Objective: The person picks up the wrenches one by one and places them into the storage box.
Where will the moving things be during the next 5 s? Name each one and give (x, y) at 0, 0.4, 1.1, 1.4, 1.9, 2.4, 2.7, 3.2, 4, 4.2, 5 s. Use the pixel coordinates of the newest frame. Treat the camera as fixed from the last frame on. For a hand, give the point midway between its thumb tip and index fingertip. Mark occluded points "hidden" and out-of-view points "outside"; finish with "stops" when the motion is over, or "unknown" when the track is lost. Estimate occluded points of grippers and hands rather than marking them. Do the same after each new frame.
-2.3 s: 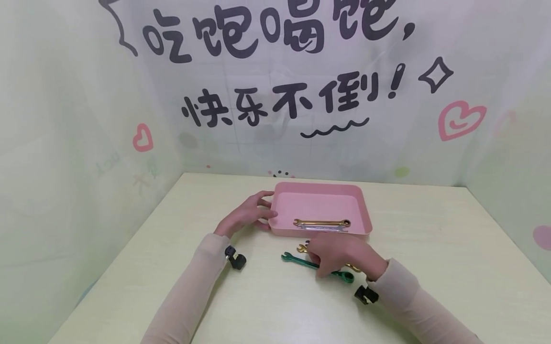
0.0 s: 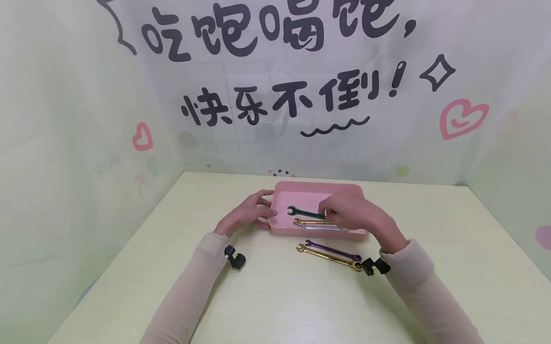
green wrench: (320, 216) (318, 202) (321, 199) (321, 204) (323, 213) stops
right hand: (317, 217) (314, 203) (317, 199) (316, 203) (318, 212) (318, 214) (317, 215) stops

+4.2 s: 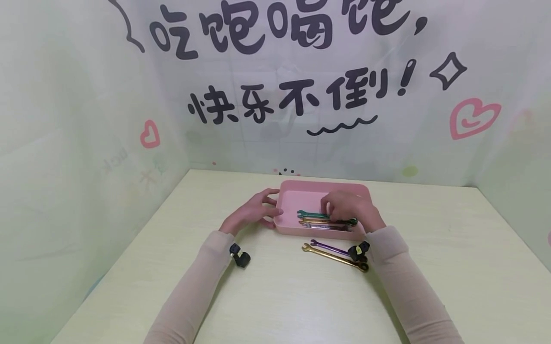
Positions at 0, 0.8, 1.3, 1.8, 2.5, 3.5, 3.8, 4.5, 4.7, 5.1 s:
gold wrench: (334, 257) (334, 257) (334, 257) (334, 257) (334, 257) (334, 258) (332, 259) (332, 254) (333, 249) (332, 240)
right hand: (320, 217) (319, 215) (317, 214) (315, 218) (323, 252) (329, 255) (329, 256) (326, 254) (326, 251) (324, 241)

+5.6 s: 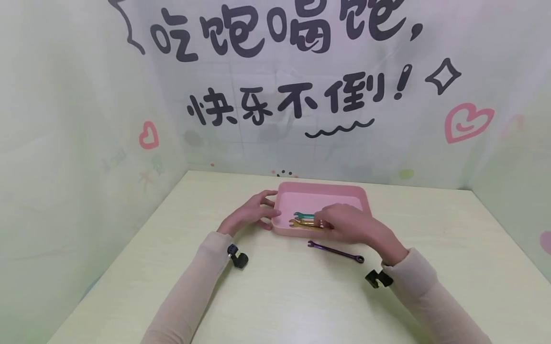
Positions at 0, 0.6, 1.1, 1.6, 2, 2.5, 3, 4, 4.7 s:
gold wrench: (323, 226) (323, 208) (328, 201) (325, 200) (325, 203) (326, 206) (323, 211) stops
right hand: (312, 231) (315, 209) (319, 201) (316, 201) (316, 202) (317, 205) (314, 207) (318, 206) (318, 229)

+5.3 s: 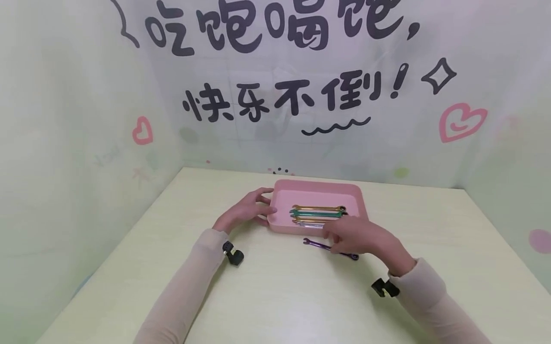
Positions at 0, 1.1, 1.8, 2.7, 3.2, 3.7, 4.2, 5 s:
purple wrench: (331, 248) (333, 256) (330, 257) (324, 236) (321, 217) (320, 197) stops
right hand: (321, 247) (331, 252) (328, 254) (321, 238) (318, 219) (314, 200) stops

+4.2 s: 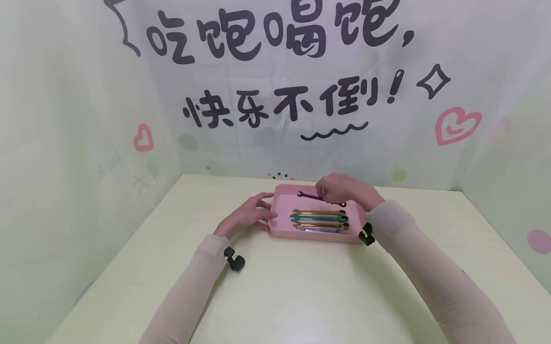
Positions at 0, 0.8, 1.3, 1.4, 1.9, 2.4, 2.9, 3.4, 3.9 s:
right hand: (315, 200) (312, 201) (312, 203) (312, 205) (310, 207) (310, 207) (310, 207) (311, 206) (331, 199)

